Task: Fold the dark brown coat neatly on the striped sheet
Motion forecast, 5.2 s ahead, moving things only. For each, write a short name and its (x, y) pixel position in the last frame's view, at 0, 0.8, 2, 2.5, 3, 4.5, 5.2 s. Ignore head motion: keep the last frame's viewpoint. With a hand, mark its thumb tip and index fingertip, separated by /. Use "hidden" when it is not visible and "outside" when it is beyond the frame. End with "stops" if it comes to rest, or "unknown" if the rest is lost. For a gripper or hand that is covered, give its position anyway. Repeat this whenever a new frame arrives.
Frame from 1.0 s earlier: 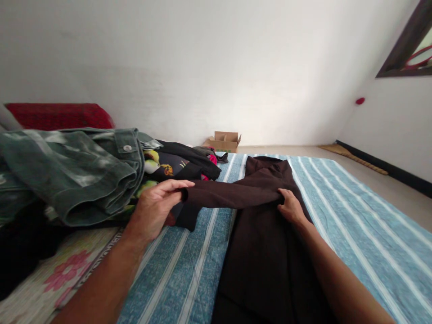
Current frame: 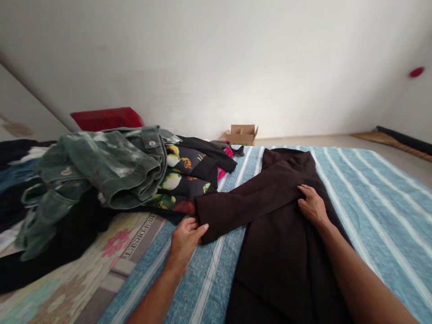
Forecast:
left hand: (209, 224)/(200, 219) (216, 241)/(209, 237) (219, 250)/(211, 254) (209, 246)/(204, 246) (227, 238)/(230, 237) (240, 243)/(230, 215) (262, 225)/(258, 206)
right hand: (301, 199)/(296, 187) (302, 198)/(296, 186) (292, 194)/(297, 190) stops

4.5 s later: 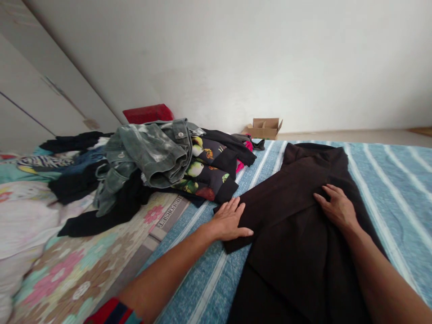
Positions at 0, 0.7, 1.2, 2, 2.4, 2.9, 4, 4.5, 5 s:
dark brown coat: (305, 232) (301, 226) (294, 214) (301, 213) (302, 213) (304, 215) (297, 213) (299, 223) (300, 226)
left hand: (253, 230)/(245, 204) (276, 217)/(273, 199) (272, 212)/(266, 195) (323, 193)/(324, 188) (323, 186)/(322, 184) (327, 187)/(327, 188) (293, 189)/(298, 187) (233, 204)/(236, 200) (230, 210)/(232, 202)
right hand: (315, 194)/(320, 188) (314, 191)/(316, 185) (312, 189)/(314, 182) (333, 192)/(337, 177) (333, 188)/(338, 179) (333, 182)/(334, 177) (323, 187)/(317, 185) (321, 191)/(320, 188) (321, 192)/(321, 190)

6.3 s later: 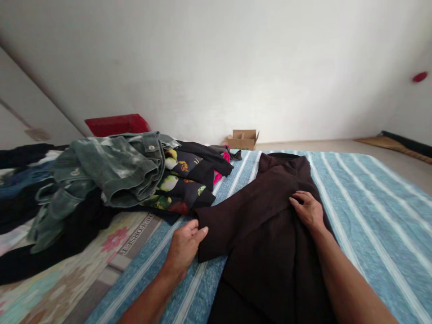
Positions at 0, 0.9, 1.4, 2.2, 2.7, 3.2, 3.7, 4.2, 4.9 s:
dark brown coat: (277, 236) (282, 248) (286, 253) (287, 254) (287, 254) (284, 252) (283, 240) (275, 232) (279, 229)

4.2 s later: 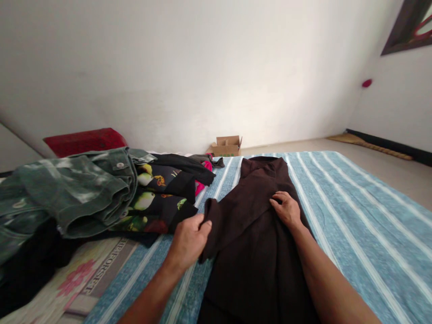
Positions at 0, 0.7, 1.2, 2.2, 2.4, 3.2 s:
dark brown coat: (258, 238) (261, 235) (262, 236) (266, 252) (265, 252) (262, 222)
left hand: (209, 222)/(206, 234) (286, 290)/(285, 296) (298, 308)/(292, 316) outside (297, 316)/(293, 323) (294, 265)/(290, 260)
right hand: (271, 199)/(271, 198) (271, 199)/(271, 198) (274, 197)/(271, 198) (278, 198)/(279, 199) stops

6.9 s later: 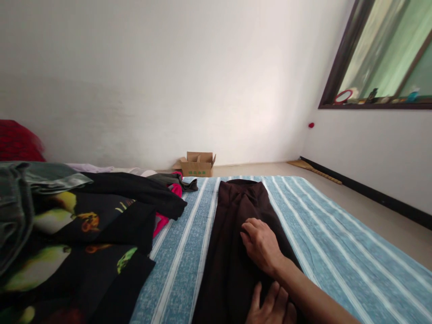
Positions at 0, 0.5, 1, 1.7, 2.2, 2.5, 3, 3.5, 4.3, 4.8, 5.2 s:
dark brown coat: (240, 254) (246, 260) (257, 260) (261, 272) (257, 267) (258, 266) (253, 271) (255, 270) stops
left hand: (293, 323)/(293, 308) outside/(298, 306) (293, 315)/(297, 297) (269, 230)/(256, 220) (254, 230)/(255, 226) (254, 230)/(256, 228) (256, 234)/(257, 228) (256, 235)/(256, 232) stops
right hand: (243, 232)/(242, 234) (272, 248)/(272, 235) (270, 249)/(268, 243) (269, 254)/(266, 253) (271, 257)/(269, 261) (274, 251)/(273, 265) (269, 255)/(271, 269) (268, 258)/(271, 271) (268, 258)/(269, 269) stops

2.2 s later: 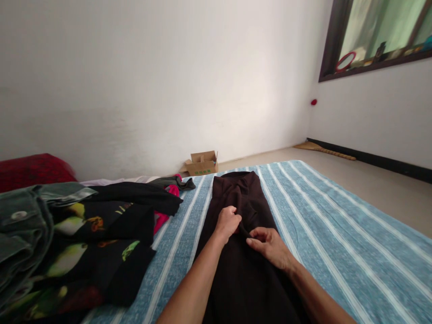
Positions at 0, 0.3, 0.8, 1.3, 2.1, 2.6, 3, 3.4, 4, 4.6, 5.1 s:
left hand: (240, 218)/(242, 214) (238, 218)/(240, 216) (241, 221)/(243, 216) (242, 222)/(244, 219) (242, 221)/(243, 218) (241, 221)/(243, 218) (241, 222)/(243, 219) (241, 221)/(243, 218) (238, 221)/(237, 224) (222, 213)/(221, 211) (223, 212)/(221, 212)
right hand: (247, 240)/(249, 244) (249, 235)/(252, 247) (247, 239)/(252, 251) (247, 241)/(253, 252) (247, 242)/(251, 251) (247, 240)/(250, 249) (246, 240)/(250, 250) (246, 240)/(250, 249) (246, 240)/(249, 248) (246, 237)/(251, 246) (249, 216)/(256, 219)

